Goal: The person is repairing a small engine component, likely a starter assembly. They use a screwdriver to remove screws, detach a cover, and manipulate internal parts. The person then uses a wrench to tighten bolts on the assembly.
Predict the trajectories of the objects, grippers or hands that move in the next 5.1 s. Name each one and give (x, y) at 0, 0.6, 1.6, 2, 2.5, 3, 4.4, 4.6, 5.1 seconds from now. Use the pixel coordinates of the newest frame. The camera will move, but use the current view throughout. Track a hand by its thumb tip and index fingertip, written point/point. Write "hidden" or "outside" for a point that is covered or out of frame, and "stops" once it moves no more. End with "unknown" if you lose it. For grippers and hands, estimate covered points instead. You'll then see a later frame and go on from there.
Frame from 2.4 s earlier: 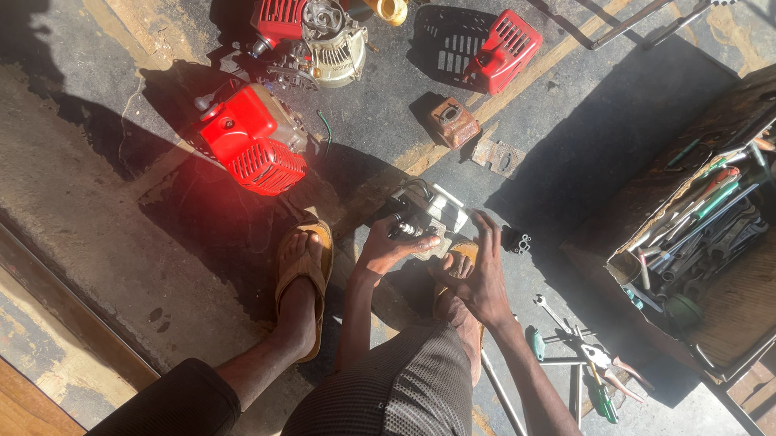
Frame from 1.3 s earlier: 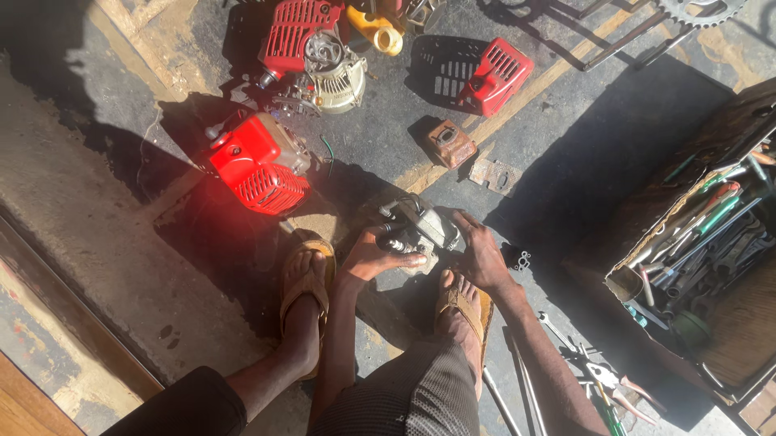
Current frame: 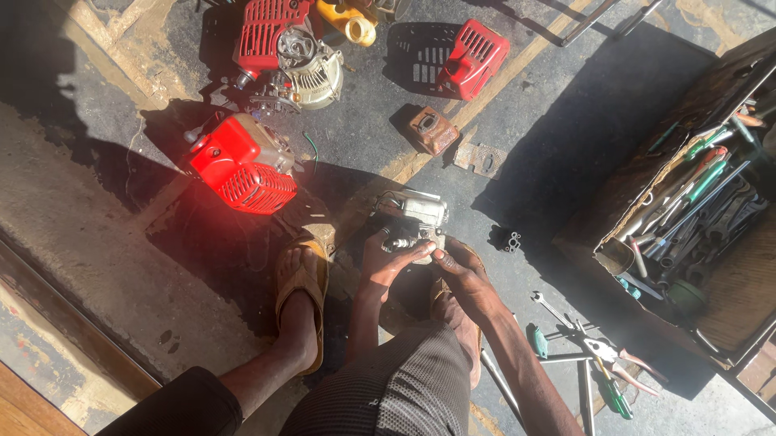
small metal engine block with spark plug: (412, 223) (413, 221) (414, 223) (418, 223) (427, 226) (431, 225) (442, 238) stops
left hand: (427, 248)/(421, 231) (427, 248)/(418, 234) (419, 267)/(406, 234) (401, 257)/(420, 181) (437, 266)/(427, 209) (425, 261)/(440, 199) (437, 249)/(453, 221) (424, 232)/(451, 220) (434, 245)/(452, 220)
right hand: (444, 257)/(450, 244) (451, 254)/(446, 236) (437, 253)/(443, 238) (438, 245)/(435, 229) (459, 234)/(450, 218) (452, 261)/(473, 206) (618, 385)/(655, 356) (618, 374)/(644, 346) (594, 372)/(592, 363)

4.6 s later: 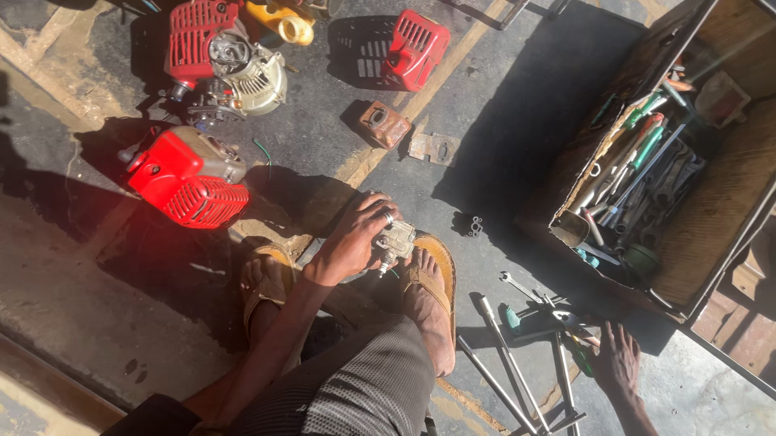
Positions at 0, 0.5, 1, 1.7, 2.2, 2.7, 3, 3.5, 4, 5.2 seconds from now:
pliers with pink handles: (582, 331) (562, 324) (437, 289) (449, 276) (442, 290) (466, 302) (441, 287) (431, 289) (425, 277) (463, 286)
left hand: (372, 231)/(397, 216) (383, 243)/(398, 216) (390, 251)/(396, 215) (397, 248)/(397, 213) (383, 239)/(400, 215) (380, 237)/(400, 214) (380, 238)/(400, 215) (376, 237)/(399, 216) (382, 240)/(396, 219) (374, 241)/(399, 213)
right hand: (580, 343)/(601, 312) (557, 345)/(556, 335) (434, 321)/(445, 287) (441, 327)/(441, 310) (436, 332)/(436, 307) (445, 329)/(454, 298) (436, 322)/(436, 311) (422, 319)/(419, 295) (419, 300)/(418, 291) (467, 332)/(460, 310)

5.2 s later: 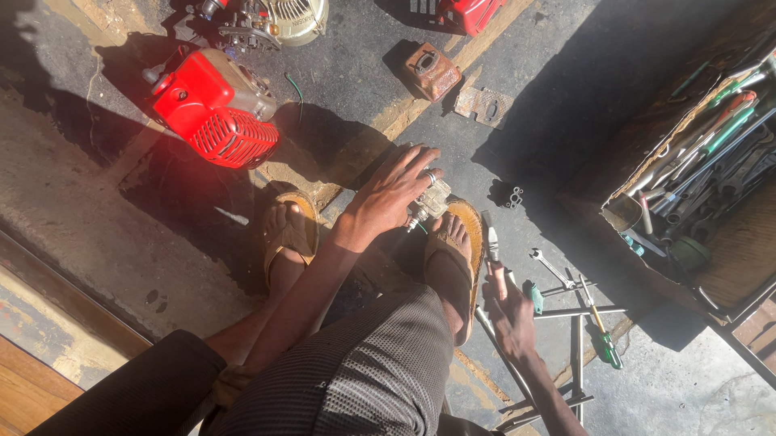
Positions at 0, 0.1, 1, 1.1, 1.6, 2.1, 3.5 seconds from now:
pliers with pink handles: (493, 257) (481, 256) (460, 239) (458, 231) (487, 237) (470, 247) (570, 260)
left hand: (407, 199)/(438, 172) (405, 195)/(437, 171) (413, 188)/(432, 176) (416, 188)/(433, 175) (424, 181)/(434, 176) (422, 185)/(438, 174) (413, 198)/(442, 152)
right hand: (492, 303)/(486, 280) (474, 291)/(477, 275) (457, 273)/(460, 260) (457, 271)/(458, 264) (467, 273)/(465, 270) (456, 278)/(459, 263) (575, 301)/(606, 280)

